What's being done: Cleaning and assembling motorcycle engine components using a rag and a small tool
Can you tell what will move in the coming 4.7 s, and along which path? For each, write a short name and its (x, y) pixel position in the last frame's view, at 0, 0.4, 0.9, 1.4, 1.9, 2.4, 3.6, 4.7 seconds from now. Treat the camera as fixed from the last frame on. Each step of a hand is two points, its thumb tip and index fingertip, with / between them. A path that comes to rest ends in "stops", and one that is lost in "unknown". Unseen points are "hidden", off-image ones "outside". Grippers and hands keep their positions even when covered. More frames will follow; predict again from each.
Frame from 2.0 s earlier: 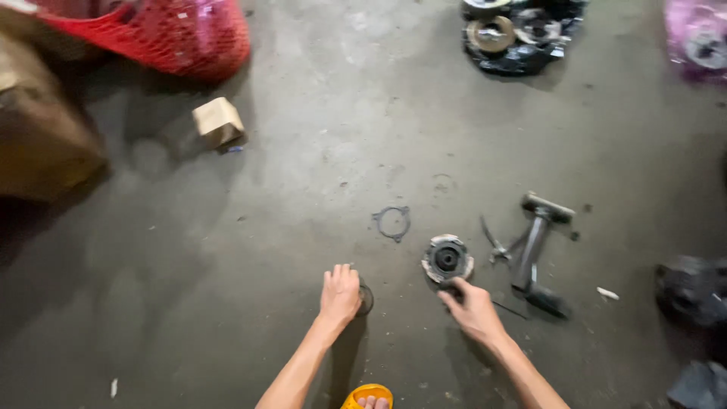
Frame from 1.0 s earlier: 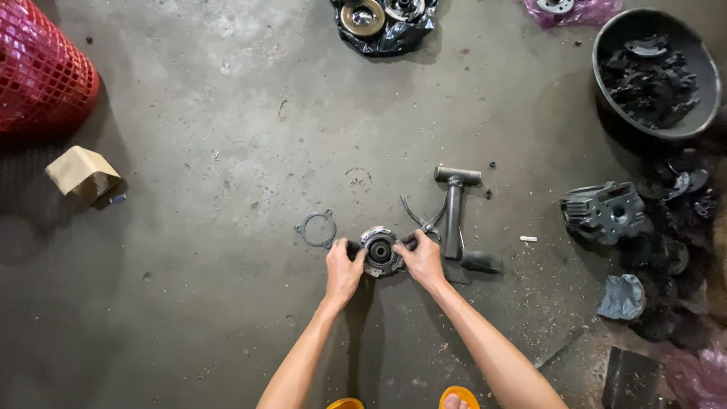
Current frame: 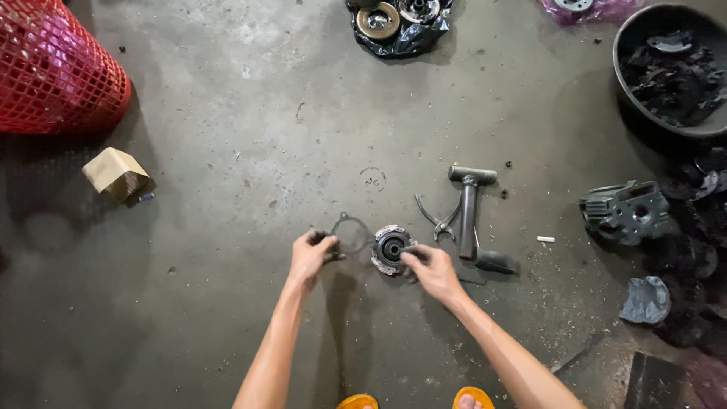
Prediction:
thin three-tab metal ring: (349, 235) (381, 256) (387, 256) (394, 258) (393, 257) (391, 256) stops
metal pliers: (438, 220) (438, 220) (438, 220) (438, 220) (438, 220) (438, 220) (437, 221) (386, 238)
left hand: (338, 240)/(334, 238) (369, 239)/(363, 240) (371, 243)/(376, 252) (376, 263)/(370, 255) (376, 259)/(366, 259) (378, 261)/(367, 261) (358, 187)/(353, 181) (373, 227)/(370, 225)
right hand: (403, 256)/(402, 255) (395, 260)/(395, 268) (406, 262)/(395, 257) (415, 260)/(415, 257) (408, 259)/(414, 260) (405, 258)/(418, 258) (453, 232)/(456, 225) (388, 244)/(386, 257)

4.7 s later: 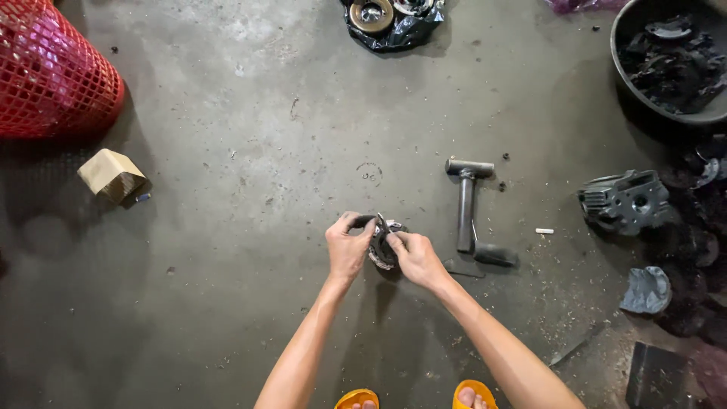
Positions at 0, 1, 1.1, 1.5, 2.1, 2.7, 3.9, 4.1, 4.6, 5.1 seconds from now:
metal pliers: (390, 233) (432, 238) (447, 236) (432, 264) (431, 280) (412, 263) (409, 265) stops
left hand: (376, 221)/(373, 219) (343, 242)/(348, 235) (335, 246)/(340, 242) (388, 264)/(375, 266) (397, 248)/(382, 258) (395, 242)/(385, 248) (394, 247)/(384, 255) (371, 253)/(365, 257) (341, 246)/(335, 242) (345, 250)/(344, 245)
right hand: (392, 239)/(389, 251) (420, 244)/(424, 245) (430, 249)/(434, 248) (436, 277)/(437, 265) (421, 291)/(421, 302) (407, 273)/(416, 284) (402, 274)/(408, 281) (404, 273)/(408, 277) (403, 274)/(406, 286) (400, 273)/(403, 285)

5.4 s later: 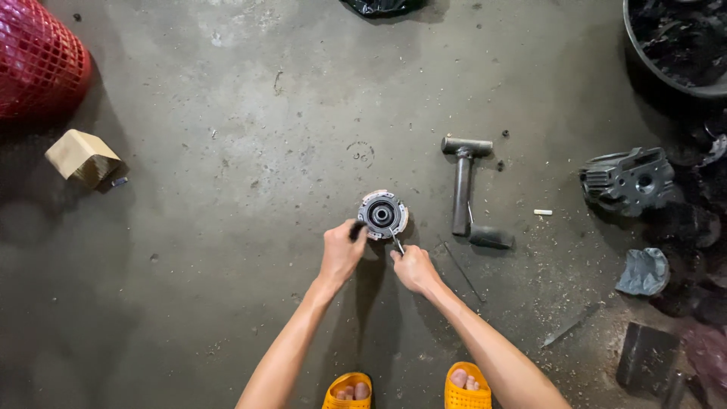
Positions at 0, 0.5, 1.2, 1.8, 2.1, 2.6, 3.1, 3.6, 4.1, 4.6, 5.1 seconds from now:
metal pliers: (399, 244) (397, 244) (396, 245) (416, 226) (413, 211) (393, 212) (383, 210) (381, 210) (430, 204) (436, 223) (414, 243)
left hand: (364, 230)/(366, 228) (386, 231)/(380, 229) (383, 238)/(386, 229) (341, 161)/(349, 156) (347, 151)/(350, 149) (359, 186)/(356, 185) (370, 200)/(368, 200) (368, 200)/(367, 201) (331, 209)/(330, 209) (372, 231)/(390, 195) (368, 212)/(358, 222)
right hand: (393, 255)/(396, 265) (395, 254)/(396, 260) (394, 256)/(401, 265) (417, 231)/(414, 246) (414, 216)/(406, 224) (395, 212)/(399, 237) (384, 218)/(394, 239) (384, 215)/(389, 240) (427, 206)/(423, 232) (431, 230)/(425, 242) (412, 251)/(412, 264)

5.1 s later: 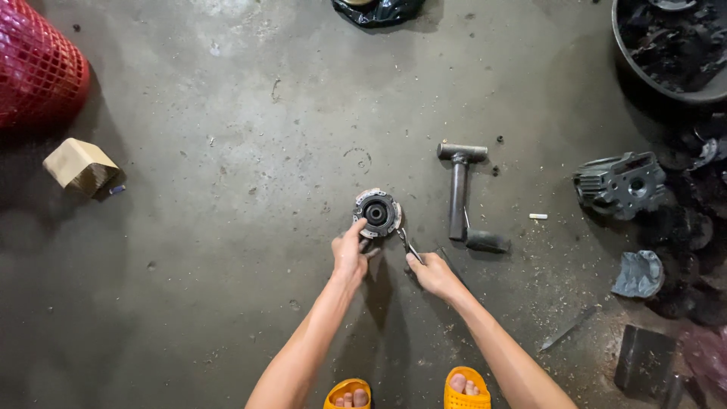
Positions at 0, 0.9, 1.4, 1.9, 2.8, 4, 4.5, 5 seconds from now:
metal pliers: (412, 250) (402, 245) (399, 245) (400, 242) (401, 242) (400, 244) (401, 243) (411, 256)
left hand: (366, 219)/(356, 229) (371, 223)/(360, 223) (371, 223)/(361, 223) (372, 224)/(360, 226) (372, 221)/(368, 218) (386, 221)/(379, 216) (384, 232)/(382, 222) (365, 201)/(362, 194)
right hand: (411, 258)/(410, 271) (399, 254)/(399, 264) (396, 254)/(401, 265) (394, 251)/(399, 263) (397, 251)/(403, 263) (399, 251)/(402, 264) (396, 251)/(402, 262) (413, 267)/(417, 277)

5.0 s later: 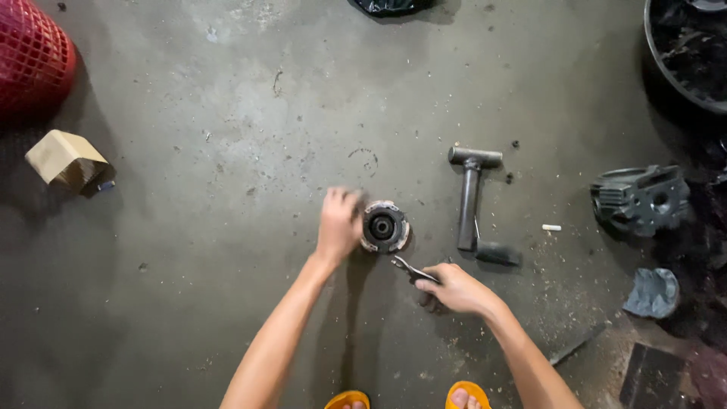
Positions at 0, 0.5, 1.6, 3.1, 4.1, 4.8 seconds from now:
metal pliers: (417, 273) (417, 239) (393, 241) (414, 260) (409, 254) (411, 250)
left hand: (370, 210)/(366, 203) (365, 176)/(359, 167) (379, 230)/(379, 230) (383, 247)/(381, 198) (383, 242)/(375, 198) (315, 214)/(314, 207)
right hand: (419, 286)/(423, 296) (415, 246)/(405, 257) (393, 249)/(402, 272) (413, 274)/(415, 281) (407, 269)/(413, 272) (405, 262)/(410, 269)

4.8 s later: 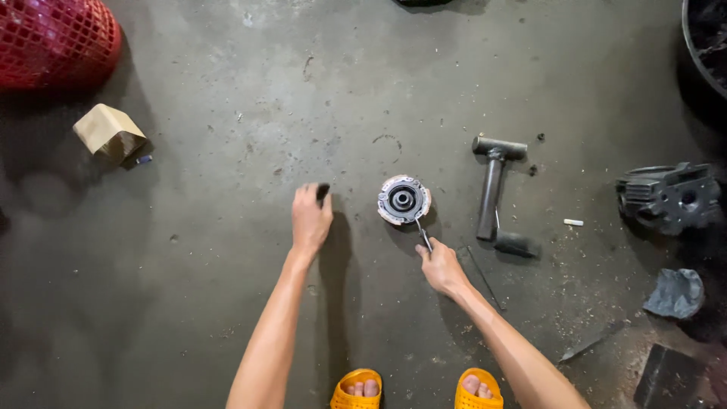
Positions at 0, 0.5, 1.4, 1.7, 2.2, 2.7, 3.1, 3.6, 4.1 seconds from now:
metal pliers: (425, 237) (423, 240) (420, 241) (422, 241) (434, 252) (432, 249) (435, 248) (431, 242) (429, 243)
left hand: (331, 197)/(331, 190) (358, 223)/(352, 215) (405, 216)/(400, 216) (407, 232)/(405, 218) (401, 235)/(403, 224) (396, 232)/(405, 227) stops
right hand: (418, 249)/(422, 257) (418, 250)/(420, 259) (414, 252)/(418, 262) (415, 252)/(419, 261) (427, 260)/(432, 266) (424, 238)/(439, 238) (429, 240)/(439, 240) (419, 233)/(434, 240) (419, 228)/(436, 238)

